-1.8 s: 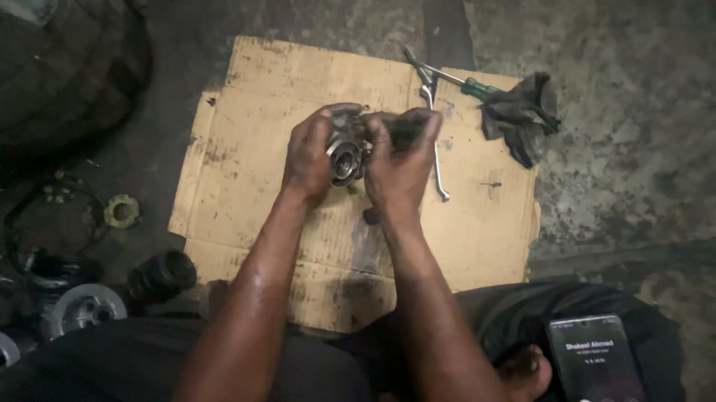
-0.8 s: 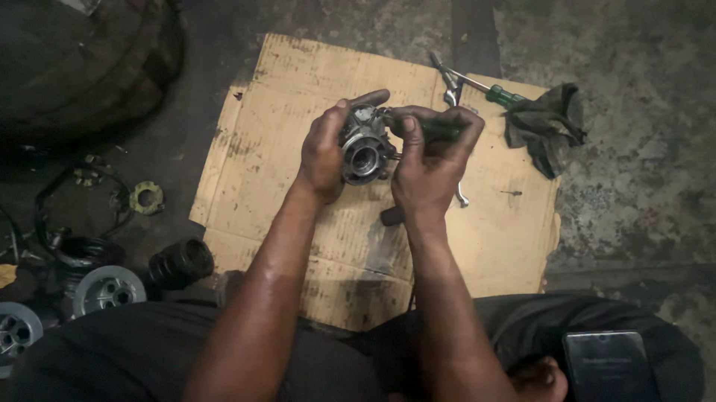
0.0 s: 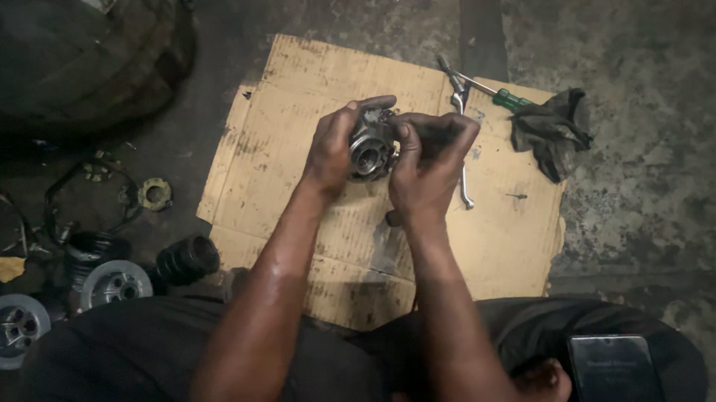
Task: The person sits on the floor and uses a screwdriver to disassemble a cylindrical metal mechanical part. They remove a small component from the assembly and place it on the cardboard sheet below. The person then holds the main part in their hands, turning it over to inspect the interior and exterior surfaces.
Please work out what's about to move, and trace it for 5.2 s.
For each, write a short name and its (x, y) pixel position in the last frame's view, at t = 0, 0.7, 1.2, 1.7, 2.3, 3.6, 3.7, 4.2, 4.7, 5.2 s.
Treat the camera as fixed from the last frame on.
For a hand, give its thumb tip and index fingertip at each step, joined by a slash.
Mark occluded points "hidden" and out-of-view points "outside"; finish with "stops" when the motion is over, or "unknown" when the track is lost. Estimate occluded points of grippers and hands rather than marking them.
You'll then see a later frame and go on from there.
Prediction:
small green-handled screwdriver: (427, 133) (415, 136) (418, 129) (419, 133) (415, 137) (398, 150) (406, 139) (418, 135) (412, 142) (420, 138)
left hand: (350, 104)/(390, 101) (348, 109)/(388, 109) (336, 99)/(394, 115) (341, 103)/(391, 107) (351, 109)/(395, 107) (347, 114)/(387, 109) (339, 112)/(384, 103) (348, 109)/(388, 96) (352, 114)/(388, 107) (344, 112)/(384, 104)
right hand: (406, 123)/(436, 121) (399, 126)/(428, 125) (400, 121)/(432, 118) (397, 124)/(431, 121) (396, 123)/(429, 122) (374, 138)/(396, 141) (386, 126)/(407, 126) (403, 124)/(408, 122) (396, 127)/(396, 125) (405, 123)/(401, 120)

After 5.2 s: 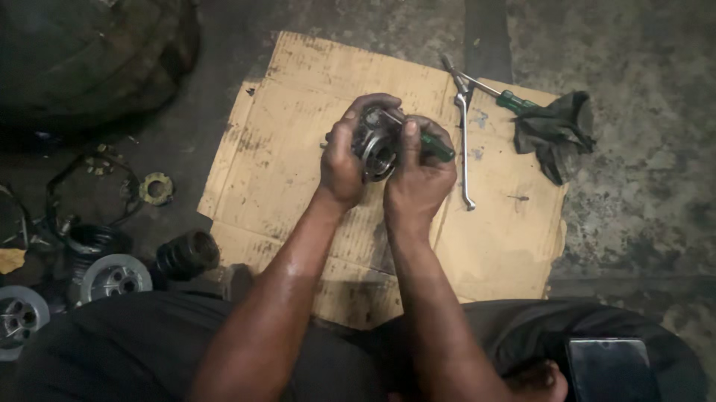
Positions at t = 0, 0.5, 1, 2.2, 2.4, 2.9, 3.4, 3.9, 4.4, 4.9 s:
cylindrical metal mechanical housing: (377, 146) (377, 146) (375, 146) (376, 145) (373, 145) (373, 145) (366, 148) (354, 151) (349, 158) (340, 167)
small green-handled screwdriver: (425, 138) (415, 142) (416, 143) (420, 137) (411, 142) (414, 139) (411, 140) (411, 136) (398, 150) (407, 146)
left hand: (349, 112)/(390, 104) (357, 113)/(392, 109) (356, 113)/(392, 106) (350, 108)/(393, 102) (350, 110)/(387, 103) (345, 105)/(390, 103) (335, 100)/(385, 101) (309, 78)/(389, 105) (322, 82)/(385, 123) (319, 82)/(388, 139)
right hand: (411, 123)/(407, 120) (400, 128)/(398, 124) (400, 130)/(401, 122) (403, 124)/(402, 118) (393, 126)/(393, 122) (399, 126)/(402, 121) (392, 128)/(391, 122) (385, 130)/(384, 126) (372, 143)/(368, 130) (381, 151)/(375, 143)

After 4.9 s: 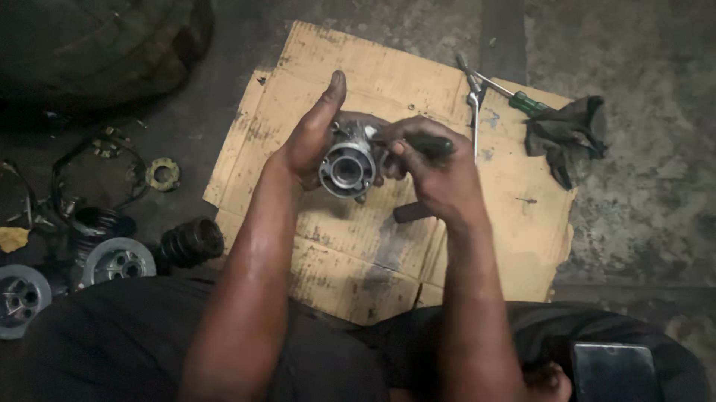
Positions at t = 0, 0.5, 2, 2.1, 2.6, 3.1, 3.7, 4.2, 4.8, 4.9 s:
cylindrical metal mechanical housing: (350, 161) (348, 154) (341, 157) (343, 155) (346, 147) (364, 137) (371, 134) (373, 143) (388, 141) (390, 141)
small green-handled screwdriver: (418, 142) (413, 139) (400, 139) (397, 140) (393, 140) (454, 124) (442, 127) (447, 118) (436, 126) (439, 124)
left hand: (333, 74)/(399, 135) (330, 68)/(397, 129) (337, 74)/(384, 130) (338, 69)/(382, 127) (334, 68)/(380, 117) (329, 60)/(397, 102) (342, 69)/(399, 100) (364, 81)/(411, 113) (384, 106)/(407, 113) (384, 112)/(409, 115)
right hand: (392, 146)/(387, 137) (389, 141)/(384, 134) (379, 136)/(377, 126) (376, 135)/(376, 124) (374, 135)/(370, 117) (432, 113)/(444, 104) (415, 117)/(438, 108) (422, 111)/(479, 90) (416, 117)/(464, 101) (419, 118)/(458, 105)

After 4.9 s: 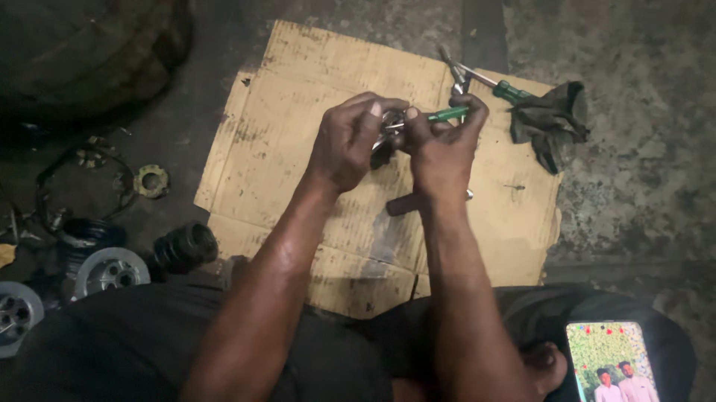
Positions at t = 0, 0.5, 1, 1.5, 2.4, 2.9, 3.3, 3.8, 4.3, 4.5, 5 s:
cylindrical metal mechanical housing: (385, 135) (387, 133) (369, 131) (382, 131) (369, 127) (375, 138) (378, 141) (381, 139) (378, 139) (382, 138) (374, 137)
small green-handled screwdriver: (432, 117) (430, 122) (405, 126) (404, 120) (434, 103) (451, 103) (445, 109) (448, 109) (447, 115) (452, 114) (439, 118)
left hand: (377, 107)/(402, 108) (374, 109)/(408, 103) (341, 85)/(393, 87) (373, 101)/(394, 96) (330, 72)/(388, 82) (352, 76)/(407, 99) (362, 83)/(406, 102) (356, 82)/(408, 99) (354, 86)/(409, 99) (360, 85)/(410, 99) (347, 86)/(401, 96)
right hand: (411, 112)/(449, 98) (420, 119)/(430, 108) (375, 126)/(385, 107) (390, 126)/(393, 115) (427, 104)/(424, 93) (442, 98)/(482, 71) (428, 100)/(460, 93) (439, 93)/(470, 87) (437, 102)/(469, 93) (442, 102)/(479, 89) (431, 103)/(456, 101)

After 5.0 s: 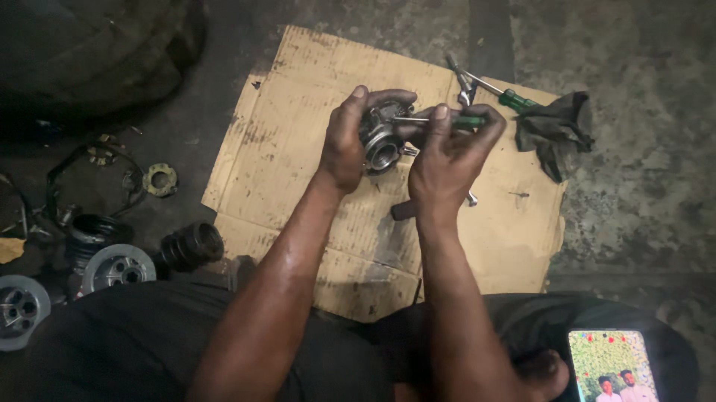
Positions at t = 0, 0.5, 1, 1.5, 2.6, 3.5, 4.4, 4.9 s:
left hand: (357, 88)/(410, 99) (357, 88)/(409, 99) (360, 88)/(408, 97) (356, 91)/(405, 95) (370, 96)/(405, 96) (357, 95)/(403, 88) (372, 98)/(411, 96) (376, 110)/(408, 104)
right hand: (440, 106)/(465, 104) (432, 104)/(463, 98) (436, 106)/(465, 105) (437, 110)/(460, 105) (435, 108)/(462, 103) (445, 106)/(470, 103) (429, 122)/(454, 126) (438, 103)/(450, 101)

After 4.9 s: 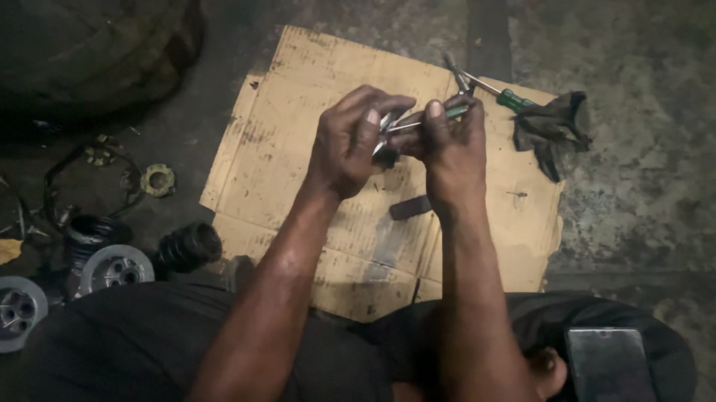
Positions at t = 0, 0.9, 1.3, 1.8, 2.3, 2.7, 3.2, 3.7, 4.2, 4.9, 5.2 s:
small green-handled screwdriver: (434, 117) (437, 120) (449, 132) (449, 125) (449, 125) (446, 133) (409, 142) (443, 135) (432, 137) (452, 114) (451, 115)
left hand: (374, 112)/(406, 105) (370, 109)/(408, 107) (360, 101)/(402, 96) (368, 106)/(406, 101) (372, 109)/(412, 107) (355, 98)/(400, 91) (383, 105)/(406, 110) (357, 93)/(410, 100) (351, 91)/(404, 95) (361, 94)/(406, 95) (368, 94)/(407, 105)
right hand: (436, 104)/(448, 103) (434, 105)/(443, 109) (441, 116)/(465, 116) (445, 108)/(461, 104) (451, 111)/(466, 106) (415, 127)/(421, 114) (394, 146)/(395, 125) (424, 128)/(424, 132) (407, 130)/(408, 122) (445, 107)/(465, 95) (435, 107)/(460, 93)

